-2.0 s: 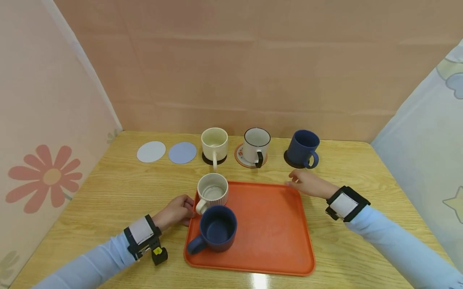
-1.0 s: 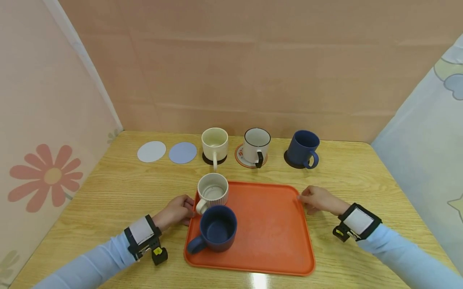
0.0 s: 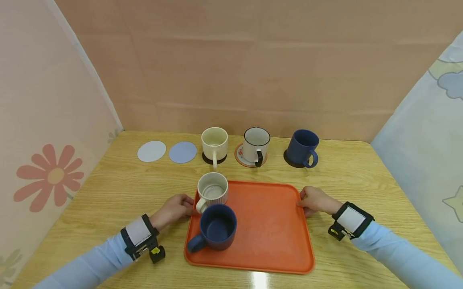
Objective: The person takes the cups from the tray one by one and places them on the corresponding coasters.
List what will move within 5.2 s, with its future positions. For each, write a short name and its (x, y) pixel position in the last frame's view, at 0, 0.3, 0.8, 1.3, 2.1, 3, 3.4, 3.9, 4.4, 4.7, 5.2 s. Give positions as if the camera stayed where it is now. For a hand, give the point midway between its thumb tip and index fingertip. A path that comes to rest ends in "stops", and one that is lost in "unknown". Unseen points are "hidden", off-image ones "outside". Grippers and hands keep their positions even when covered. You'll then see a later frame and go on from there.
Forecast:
cream ribbed cup: (213, 190) (213, 190) (213, 190) (213, 190) (212, 190) (203, 180) (198, 175) (189, 168) (184, 161) (182, 156) (178, 149)
left hand: (196, 210) (195, 203) (203, 203) (208, 210) (205, 207) (195, 196) (191, 190) (183, 184) (180, 175) (180, 169) (177, 160)

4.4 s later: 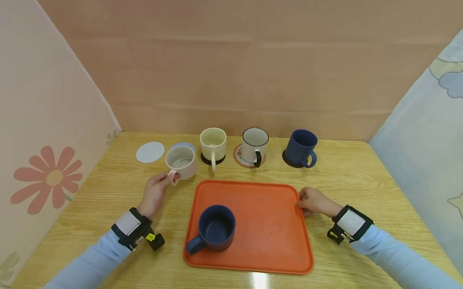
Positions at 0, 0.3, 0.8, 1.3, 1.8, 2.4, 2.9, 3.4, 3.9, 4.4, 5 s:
cream ribbed cup: (182, 162) (180, 157) (176, 150) (177, 146) stops
left hand: (178, 176) (178, 170) (175, 161) (176, 156) (176, 153) (175, 152) (175, 155) (168, 152) (179, 169) (183, 189) (191, 208)

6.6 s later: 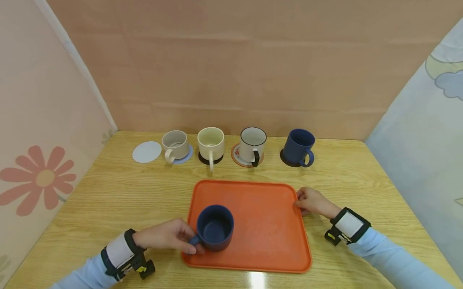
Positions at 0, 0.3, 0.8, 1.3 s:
left hand: (200, 253) (199, 255) (192, 247) (190, 240)

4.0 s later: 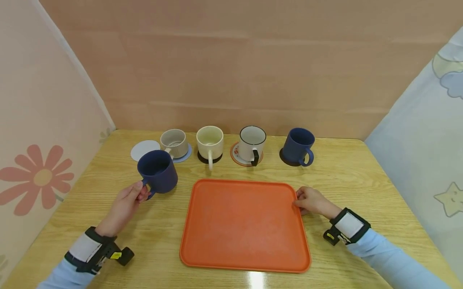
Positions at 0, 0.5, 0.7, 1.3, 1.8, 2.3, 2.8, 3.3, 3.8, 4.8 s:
dark blue mug: (158, 171) (145, 165) (143, 162) (140, 155) (140, 146) (137, 138) (134, 134) (137, 134) (138, 136) (138, 140)
left hand: (143, 191) (130, 184) (128, 180) (125, 171) (125, 160) (123, 150) (120, 143) (125, 140) (128, 140) (127, 146)

